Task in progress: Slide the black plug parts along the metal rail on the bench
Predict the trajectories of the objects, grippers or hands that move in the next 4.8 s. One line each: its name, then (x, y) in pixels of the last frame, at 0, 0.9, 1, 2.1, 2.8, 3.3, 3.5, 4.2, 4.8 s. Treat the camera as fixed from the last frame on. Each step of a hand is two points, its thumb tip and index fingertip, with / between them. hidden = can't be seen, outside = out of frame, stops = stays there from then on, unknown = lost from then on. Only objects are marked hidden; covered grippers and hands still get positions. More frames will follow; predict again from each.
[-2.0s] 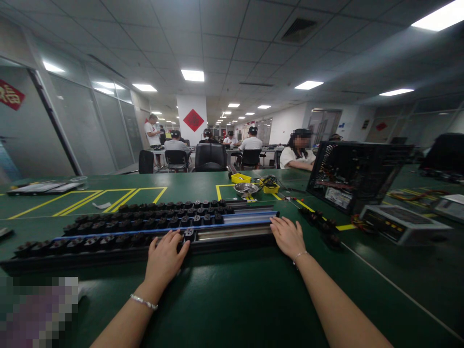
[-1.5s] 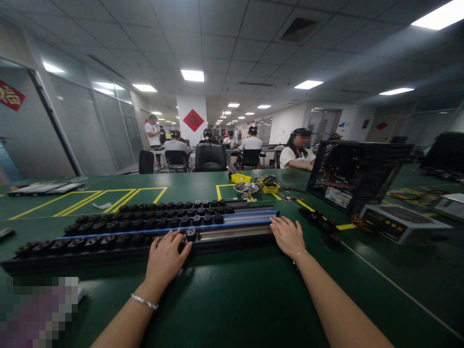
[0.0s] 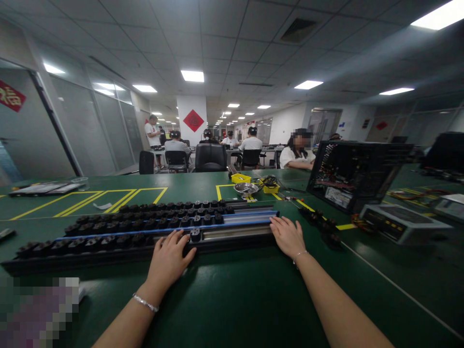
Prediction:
black plug part: (196, 234) (200, 234) (200, 234) (204, 233) (204, 233) (205, 233) (207, 233) (210, 234) (212, 233)
left hand: (192, 248)/(189, 238) (194, 250)/(192, 237) (194, 250)/(192, 236) (198, 256)/(199, 236) (199, 255)/(198, 236) (200, 255)/(200, 236) (201, 255)/(201, 236) stops

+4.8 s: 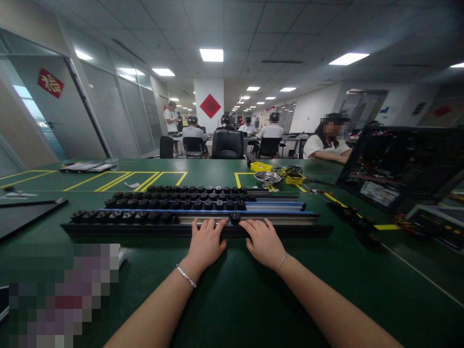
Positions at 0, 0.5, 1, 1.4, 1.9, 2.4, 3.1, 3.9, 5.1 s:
black plug part: (235, 218) (237, 220) (239, 220) (240, 219) (242, 219) (242, 218) (243, 219) (246, 218) (247, 219)
right hand: (248, 238)/(239, 224) (249, 238)/(240, 224) (252, 237)/(242, 224) (252, 237)/(242, 224) (254, 236)/(244, 224) (254, 235)/(245, 224) (254, 235)/(246, 224) (257, 234)/(248, 225) (259, 232)/(251, 227)

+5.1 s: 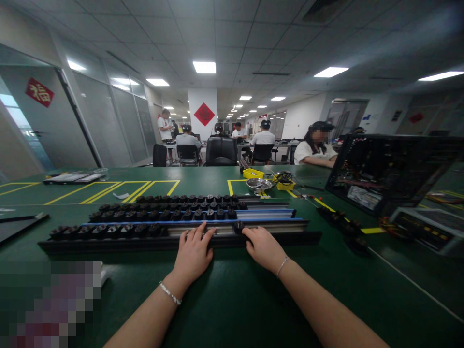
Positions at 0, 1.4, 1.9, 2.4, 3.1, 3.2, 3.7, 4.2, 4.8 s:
black plug part: (238, 228) (240, 228) (242, 228) (243, 227) (244, 228) (245, 228) stops
right hand: (249, 241)/(242, 236) (252, 242)/(245, 235) (252, 241)/(246, 236) (254, 242)/(247, 235) (258, 243)/(248, 234) stops

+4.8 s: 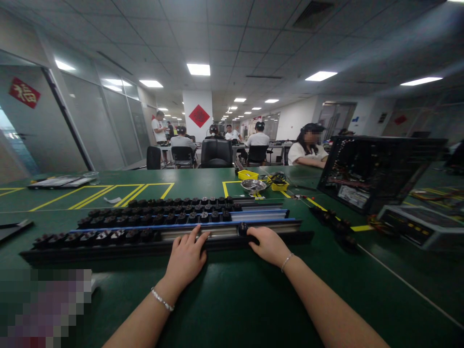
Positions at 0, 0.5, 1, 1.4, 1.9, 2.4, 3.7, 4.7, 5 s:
black plug part: (243, 229) (245, 232) (250, 236) (250, 237) (250, 239) (254, 239) (261, 238) (264, 235) (265, 236)
long black metal rail holding plugs: (171, 243) (170, 246) (169, 252) stops
left hand: (202, 250)/(209, 233) (204, 253)/(210, 236) (206, 257)/(212, 241) (206, 263)/(212, 241) (205, 265)/(214, 242) stops
right hand: (252, 243)/(247, 237) (254, 246)/(249, 240) (260, 251)/(254, 245) (260, 254)/(255, 248) (262, 255)/(255, 248) (264, 254)/(259, 248) (256, 237)/(258, 227) (261, 237)/(264, 225) (262, 237)/(265, 226)

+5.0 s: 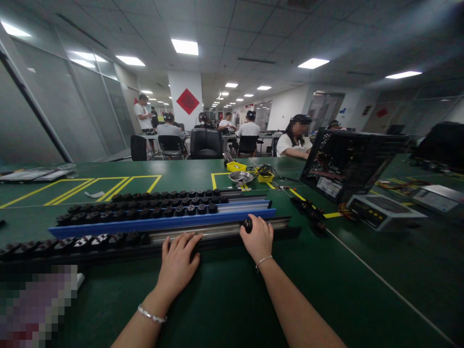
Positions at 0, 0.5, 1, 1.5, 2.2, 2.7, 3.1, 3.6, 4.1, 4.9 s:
black plug part: (248, 225) (248, 226) (248, 226) (250, 224) (253, 225) (256, 225) (257, 225) (260, 224) (261, 225) (265, 223)
right hand: (245, 227)/(249, 216) (244, 226)/(246, 218) (244, 226)/(246, 220) (247, 226)/(248, 220) (251, 225)/(252, 217) (254, 225)/(255, 217) (254, 225)/(256, 217) (257, 225)/(261, 216) (258, 225)/(261, 218) (261, 224)/(266, 216)

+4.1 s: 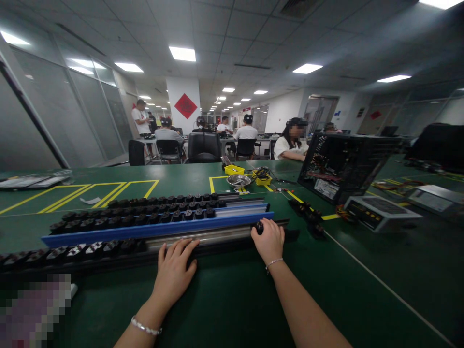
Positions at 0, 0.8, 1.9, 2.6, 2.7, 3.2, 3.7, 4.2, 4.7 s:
black plug part: (260, 228) (263, 227) (266, 226) (268, 226) (268, 226) (271, 226) stops
right hand: (256, 228)/(259, 221) (259, 228)/(264, 219) (262, 227)/(266, 220) (265, 227)/(269, 217) (265, 227)/(270, 218) (267, 227)/(271, 218) (269, 227)/(272, 218) stops

